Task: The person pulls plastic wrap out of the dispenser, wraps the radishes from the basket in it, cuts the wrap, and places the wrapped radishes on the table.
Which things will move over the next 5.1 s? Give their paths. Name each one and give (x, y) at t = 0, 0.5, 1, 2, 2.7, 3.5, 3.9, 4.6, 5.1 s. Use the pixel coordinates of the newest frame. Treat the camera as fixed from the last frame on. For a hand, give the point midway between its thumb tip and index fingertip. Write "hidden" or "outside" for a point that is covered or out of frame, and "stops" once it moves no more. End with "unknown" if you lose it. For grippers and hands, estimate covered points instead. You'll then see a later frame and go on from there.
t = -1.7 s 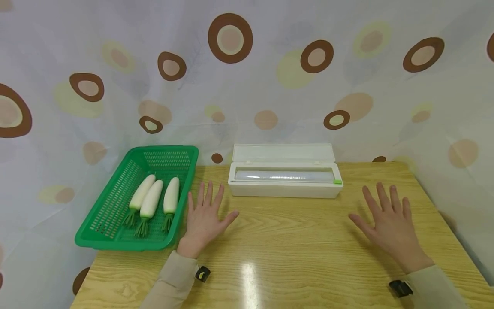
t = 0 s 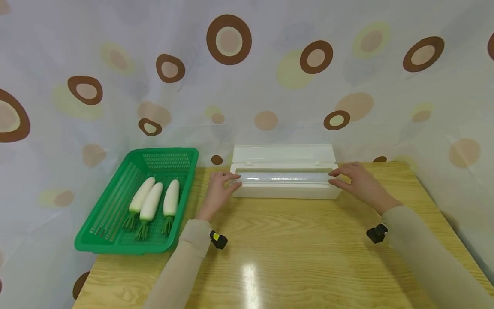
clear plastic wrap sheet: (285, 179) (285, 179) (284, 179) (283, 179) (284, 177) (285, 175) (286, 171) (287, 166) (287, 163)
left hand: (247, 179) (248, 181) (248, 178) (248, 177) (246, 170) (245, 167) (244, 162) (240, 152) (237, 145)
right hand: (332, 179) (329, 183) (329, 182) (328, 181) (330, 173) (335, 169) (337, 163) (342, 153) (346, 145)

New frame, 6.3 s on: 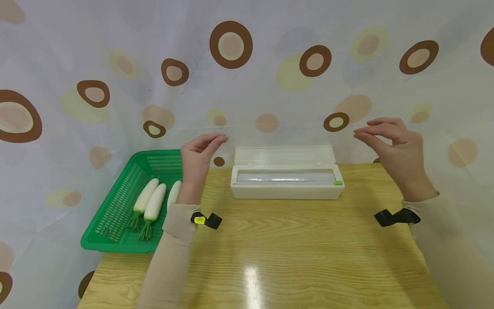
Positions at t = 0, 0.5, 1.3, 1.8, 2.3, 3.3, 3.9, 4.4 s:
clear plastic wrap sheet: (289, 159) (290, 166) (291, 198) (290, 215) (291, 224) (290, 226) stops
left hand: (231, 137) (228, 148) (229, 210) (234, 244) (243, 267) (245, 271) (246, 272) (250, 267)
right hand: (360, 134) (368, 153) (374, 223) (362, 261) (352, 273) (339, 259) (340, 263) (342, 264)

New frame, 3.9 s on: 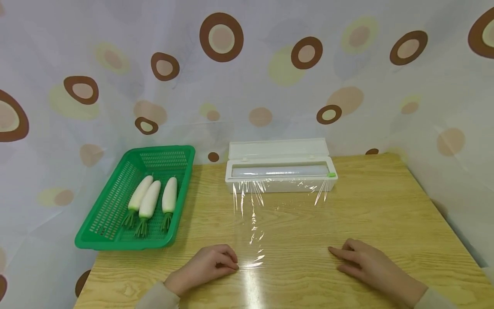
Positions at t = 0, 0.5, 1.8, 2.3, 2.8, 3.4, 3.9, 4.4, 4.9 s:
white radish with green stem: (170, 197) (170, 197) (170, 197) (170, 197) (170, 197) (170, 197) (171, 197) (164, 188) (152, 175)
left hand: (242, 266) (246, 260) (240, 268) (215, 201) (182, 169) (180, 184) (182, 190) (174, 179) (159, 163)

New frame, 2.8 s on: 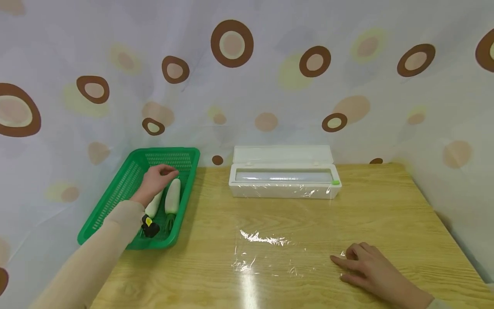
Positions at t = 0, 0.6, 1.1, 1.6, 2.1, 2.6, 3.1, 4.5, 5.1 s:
white radish with green stem: (172, 198) (173, 198) (174, 197) (167, 189) (156, 174) (154, 154) (203, 164) (295, 247) (294, 251)
left hand: (186, 170) (183, 185) (184, 191) (177, 180) (164, 163) (163, 143) (213, 154) (304, 246) (304, 248)

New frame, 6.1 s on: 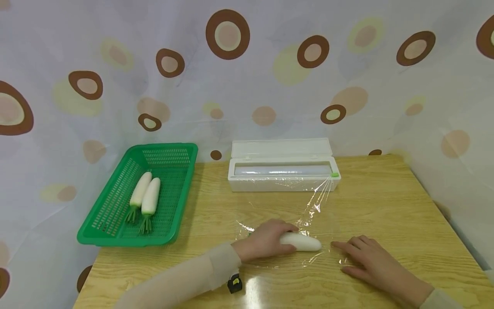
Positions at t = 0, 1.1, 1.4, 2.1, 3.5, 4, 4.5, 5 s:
left hand: (301, 235) (249, 260) (250, 259) (252, 257) (247, 234) (246, 230) (250, 230) (278, 252)
right hand: (337, 252) (343, 262) (343, 262) (345, 253) (344, 243) (341, 237) (340, 240) (333, 233)

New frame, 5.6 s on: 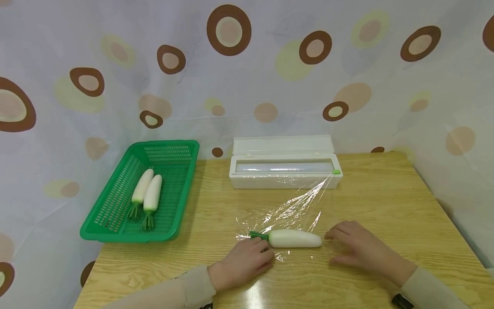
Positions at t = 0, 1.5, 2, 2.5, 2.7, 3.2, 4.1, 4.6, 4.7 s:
white radish with green stem: (292, 239) (291, 230) (291, 228) (292, 227) (292, 227) (290, 225) (288, 216) (288, 209) (287, 207)
clear plastic wrap sheet: (289, 214) (288, 209) (288, 208) (289, 207) (289, 207) (288, 206) (287, 201) stops
left hand: (276, 258) (270, 223) (277, 222) (283, 225) (282, 224) (282, 222) (278, 211) (276, 204) (275, 203)
right hand: (328, 245) (335, 227) (332, 227) (339, 218) (333, 215) (306, 223) (306, 211) (307, 206) (307, 205)

